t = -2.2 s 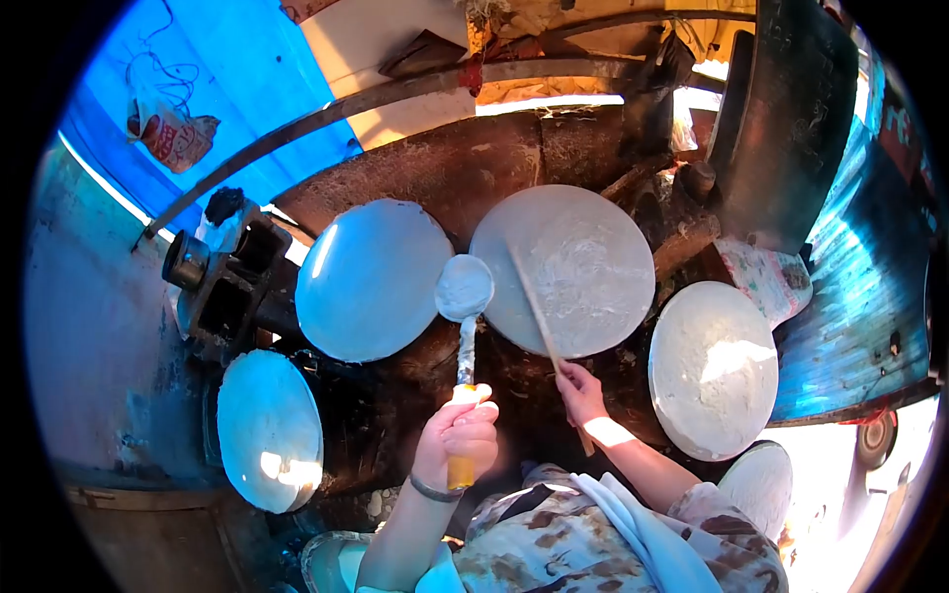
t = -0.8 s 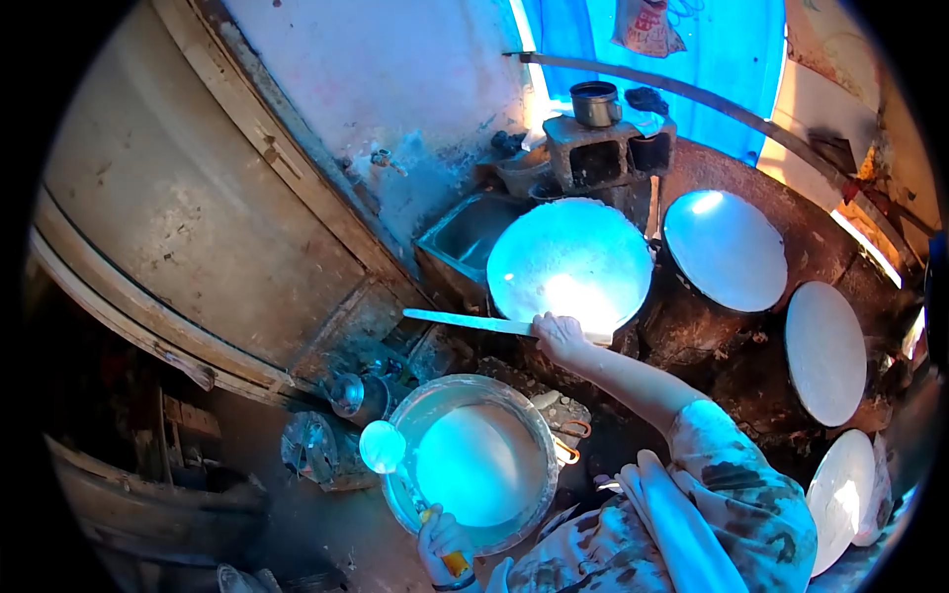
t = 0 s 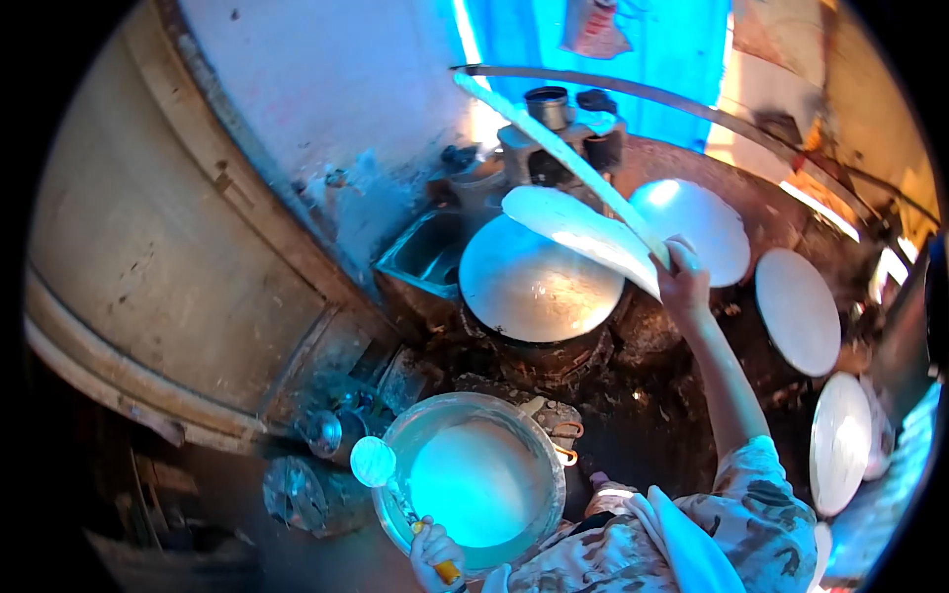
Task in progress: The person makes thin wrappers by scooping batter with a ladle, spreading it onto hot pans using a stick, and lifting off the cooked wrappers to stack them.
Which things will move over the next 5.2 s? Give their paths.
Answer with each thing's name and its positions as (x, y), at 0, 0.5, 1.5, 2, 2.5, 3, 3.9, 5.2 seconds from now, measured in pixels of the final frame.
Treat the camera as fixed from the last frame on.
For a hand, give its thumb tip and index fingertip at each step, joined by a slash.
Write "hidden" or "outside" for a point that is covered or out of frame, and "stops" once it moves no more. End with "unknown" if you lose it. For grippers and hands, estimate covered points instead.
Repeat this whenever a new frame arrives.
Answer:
metal ladle with yellow handle: (403, 507) hidden hidden (504, 526) (444, 512) (534, 332) (552, 241) (488, 325)
long flat wooden stick: (578, 168) (708, 465) outside outside (561, 435) (578, 338) (606, 283) (548, 258)
thin round wrapper: (583, 236) (739, 538) outside outside hidden hidden hidden hidden
left hand: (418, 528)/(424, 519) (470, 475)/(473, 498) (652, 508)/(651, 515) (514, 536)/(508, 541) (456, 547)/(465, 536) (530, 374)/(551, 357) (549, 286)/(543, 262) (511, 373)/(492, 353)
right hand: (658, 260)/(661, 254) (728, 505)/(726, 503) outside outside (610, 505)/(613, 481) (612, 410)/(614, 389) (611, 304)/(610, 309) (576, 281)/(577, 284)

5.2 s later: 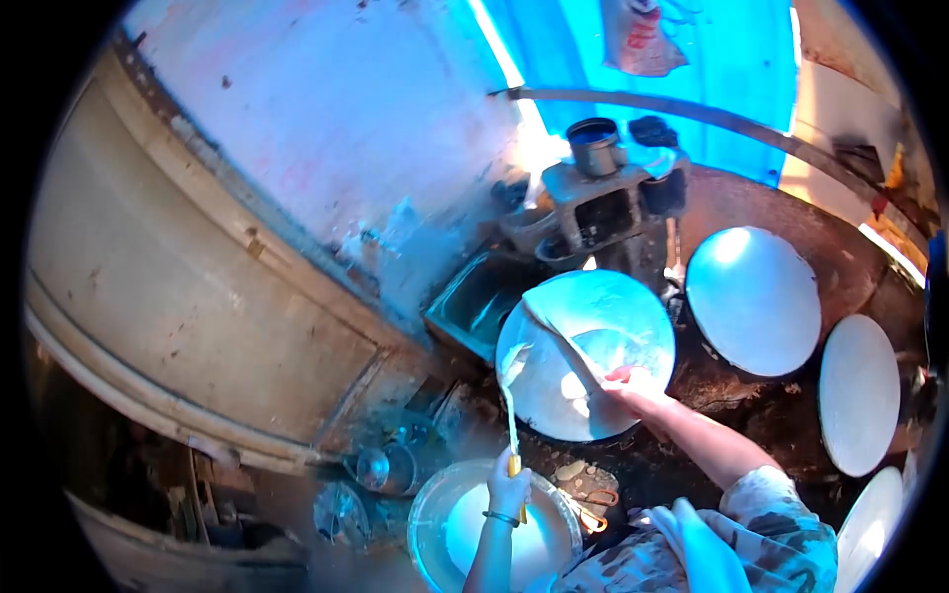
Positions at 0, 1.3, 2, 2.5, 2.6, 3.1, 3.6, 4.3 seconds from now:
metal ladle with yellow handle: (512, 421) (450, 483) (444, 472) (458, 462) (456, 452) (465, 511) (439, 567) (439, 565)
long flat wooden stick: (578, 356) (596, 335) (599, 383) (588, 345) (563, 342) (590, 383) (529, 448) (634, 459)
left hand: (528, 472)/(514, 447) (491, 513)/(477, 491) (484, 522)/(470, 491) (479, 516)/(474, 482) (482, 519)/(479, 482) (481, 542)/(480, 512) (456, 592)/(453, 568) (453, 592)/(456, 571)
right hand: (605, 387)/(609, 384) (646, 345)/(646, 347) (660, 366)/(652, 365) (643, 340)/(638, 338) (605, 344)/(604, 340) (648, 387)/(646, 383) (530, 480)/(532, 488) (638, 491)/(638, 502)

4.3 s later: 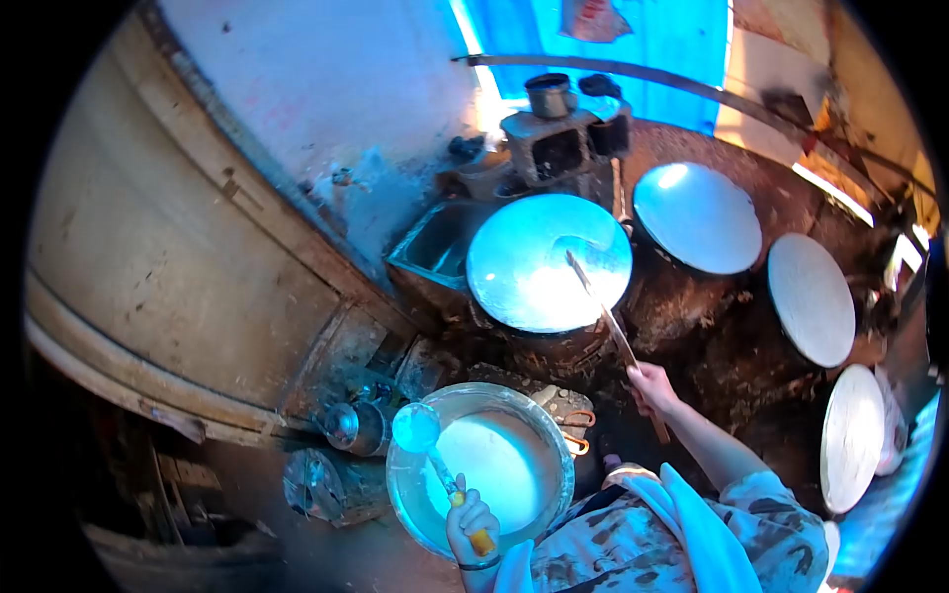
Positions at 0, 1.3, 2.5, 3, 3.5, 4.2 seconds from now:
metal ladle with yellow handle: (442, 473) hidden (553, 286) (554, 308) (512, 313) (444, 473)
long flat wooden stick: (617, 337) (627, 271) (600, 300) (602, 287) (559, 246) (619, 247)
right hand: (627, 369)/(629, 381) (625, 287)/(622, 294) (633, 325)/(631, 332) (625, 301)/(619, 302) (606, 328)/(596, 314) (639, 274)/(637, 269)

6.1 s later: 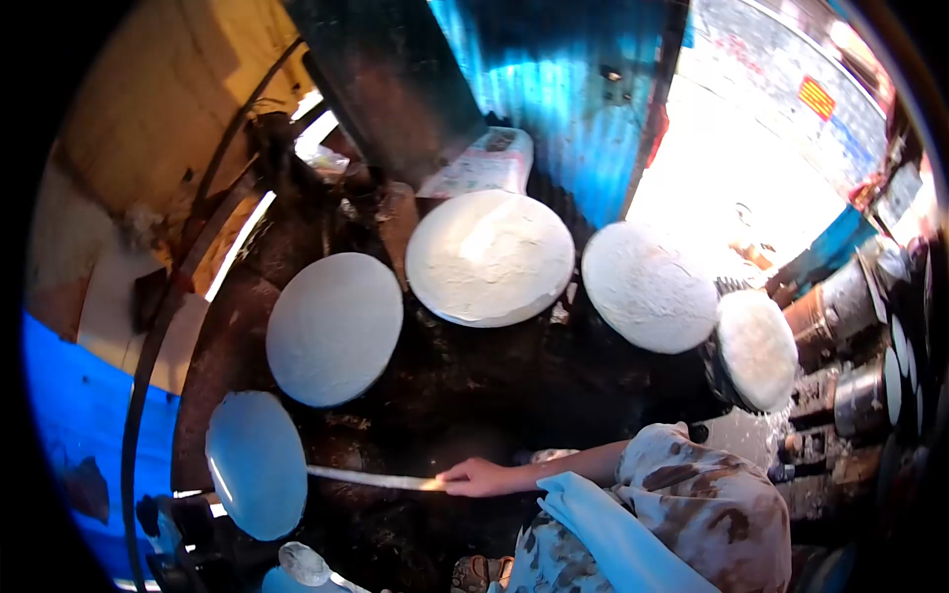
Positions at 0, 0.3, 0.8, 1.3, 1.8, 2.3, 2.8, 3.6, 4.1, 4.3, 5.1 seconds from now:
metal ladle with yellow handle: hidden (371, 510) (466, 359) (522, 342) (559, 365) (641, 332) (636, 353) (630, 348) (618, 354) (627, 345) (600, 397)
long flat wooden stick: hidden (528, 323) (564, 288) (698, 318) (685, 300) (685, 265) (706, 285) (683, 279) (670, 249) (675, 257) (715, 299)

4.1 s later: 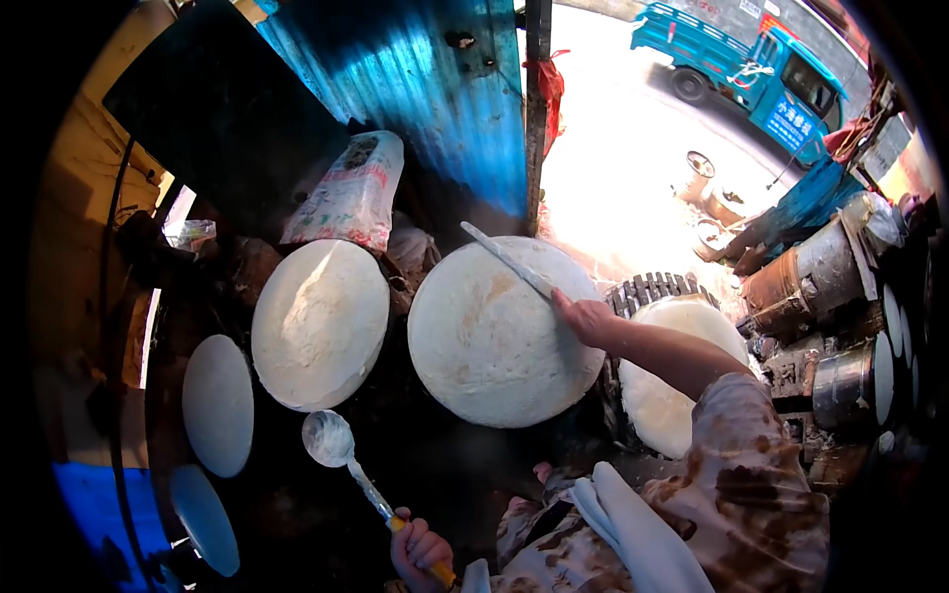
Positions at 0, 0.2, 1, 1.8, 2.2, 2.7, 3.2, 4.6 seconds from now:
metal ladle with yellow handle: (371, 491) (373, 487) (347, 534) (381, 535) (408, 497) (399, 501) (366, 544) (326, 532)
long flat wooden stick: (531, 279) (534, 293) (588, 356) (637, 390) (638, 333) (647, 364) (600, 454) (561, 214)
left hand: (399, 527)/(402, 511) (398, 520)/(403, 506) (372, 562)/(375, 550) (396, 561)/(405, 552) (425, 534)/(438, 520) (416, 536)/(427, 523) (387, 570)/(392, 563) (366, 560)/(362, 546)
right hand: (579, 320)/(560, 290) (582, 349)/(562, 311) (595, 412)/(590, 388) (649, 437)/(641, 425) (673, 372)/(661, 362) (690, 400)/(680, 390) (631, 510)/(627, 492) (584, 276)/(592, 280)

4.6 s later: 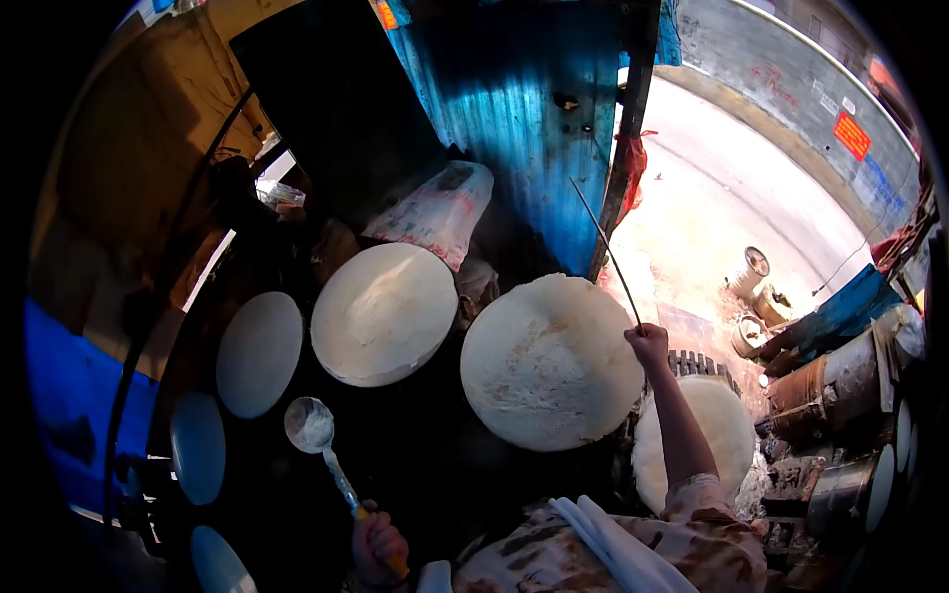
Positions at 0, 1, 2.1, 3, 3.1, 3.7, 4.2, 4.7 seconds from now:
metal ladle with yellow handle: (341, 480) (337, 514) (425, 476) (330, 563) (323, 591) outside outside outside
long flat wooden stick: (620, 277) (737, 301) (633, 487) (597, 426) (520, 464) (395, 551) outside outside
thin round wrapper with browned patch: (552, 362) (625, 427) (694, 447) stops
left hand: (367, 516)/(370, 502) (357, 545)/(358, 535) (418, 508)/(418, 517) (350, 592)/(352, 581) outside outside outside outside
right hand: (626, 334)/(632, 340) (712, 410)/(715, 413) (661, 515)/(662, 514) (574, 473)/(572, 480) (534, 488)/(536, 496) (435, 568)/(441, 571) outside/(426, 592) outside

